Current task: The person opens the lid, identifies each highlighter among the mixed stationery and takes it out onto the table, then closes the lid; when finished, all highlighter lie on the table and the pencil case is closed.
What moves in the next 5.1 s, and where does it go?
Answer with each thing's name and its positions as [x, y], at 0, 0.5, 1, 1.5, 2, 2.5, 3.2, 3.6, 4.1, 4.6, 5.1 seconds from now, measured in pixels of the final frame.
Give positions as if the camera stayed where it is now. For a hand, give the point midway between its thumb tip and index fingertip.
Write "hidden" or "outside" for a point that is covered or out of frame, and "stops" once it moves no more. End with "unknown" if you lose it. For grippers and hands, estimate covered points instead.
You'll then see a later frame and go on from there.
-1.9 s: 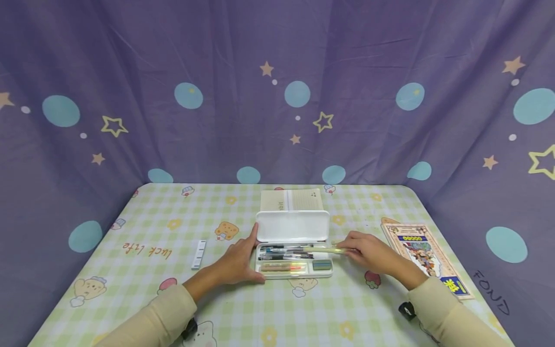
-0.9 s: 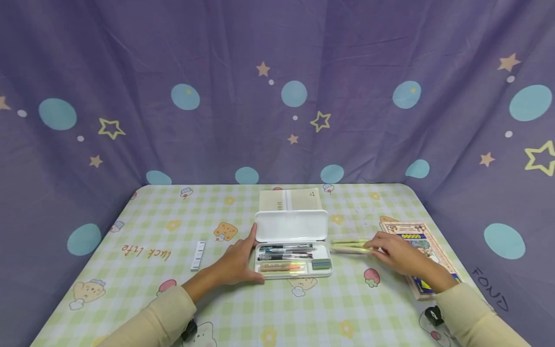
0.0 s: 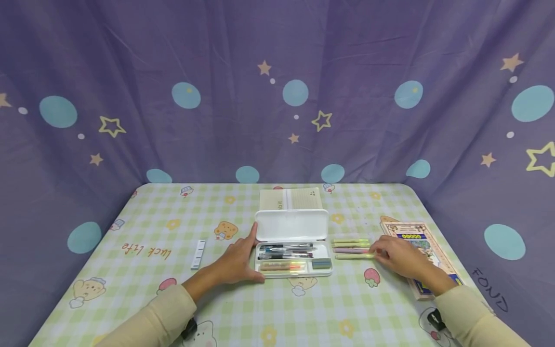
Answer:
right hand: [365, 256] [365, 254] [367, 253] [352, 252] [328, 251] [304, 259] [292, 266] [292, 268] [291, 268] [294, 267] [299, 263]

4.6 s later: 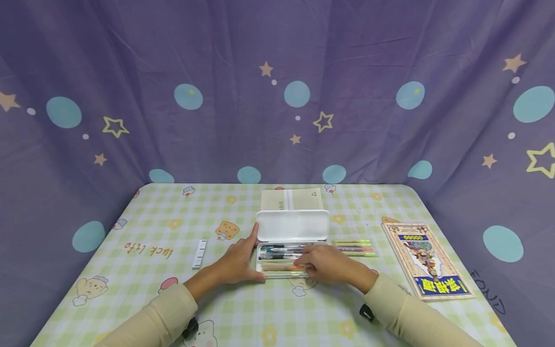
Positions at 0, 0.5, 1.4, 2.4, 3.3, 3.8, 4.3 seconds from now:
cream highlighter with orange tip: [284, 267] [289, 264] [321, 249] [351, 237] stops
right hand: [294, 268] [300, 263] [330, 249] [358, 236] [357, 236] [357, 234] [340, 240]

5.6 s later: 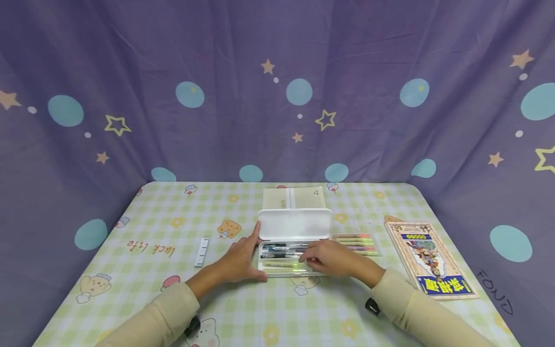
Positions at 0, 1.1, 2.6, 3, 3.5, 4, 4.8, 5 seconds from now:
cream highlighter with yellow tip: [287, 270] [286, 269] [290, 264] [302, 256] [327, 244] [350, 235] stops
right hand: [297, 263] [294, 275] [300, 265] [311, 256] [334, 244] [357, 235] [355, 229] [355, 230]

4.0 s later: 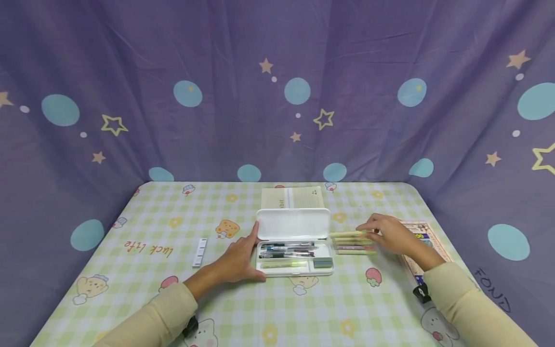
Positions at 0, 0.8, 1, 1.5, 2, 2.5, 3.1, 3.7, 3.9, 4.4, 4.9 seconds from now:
right hand: [355, 234] [353, 229] [353, 229] [355, 230] [355, 230] [343, 233] [321, 239] [298, 261] [295, 264] stops

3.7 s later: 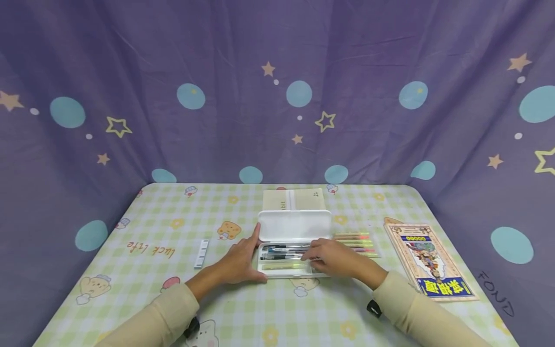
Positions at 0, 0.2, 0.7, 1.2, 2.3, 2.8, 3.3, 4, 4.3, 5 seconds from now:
cream highlighter with yellow tip: [286, 266] [286, 266] [286, 267] [286, 267] [292, 268] [299, 267] [309, 259] [333, 249] [342, 243] [353, 232]
right hand: [299, 263] [296, 265] [294, 268] [297, 270] [300, 264] [306, 262] [317, 257] [340, 247] [350, 241] [359, 231]

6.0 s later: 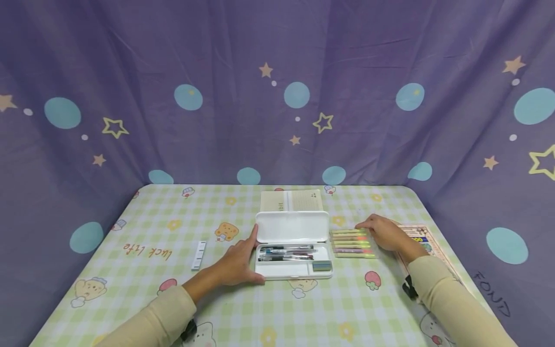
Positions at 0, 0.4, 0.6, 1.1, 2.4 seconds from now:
right hand: [356, 228] [356, 227] [353, 224] [331, 219] [320, 225]

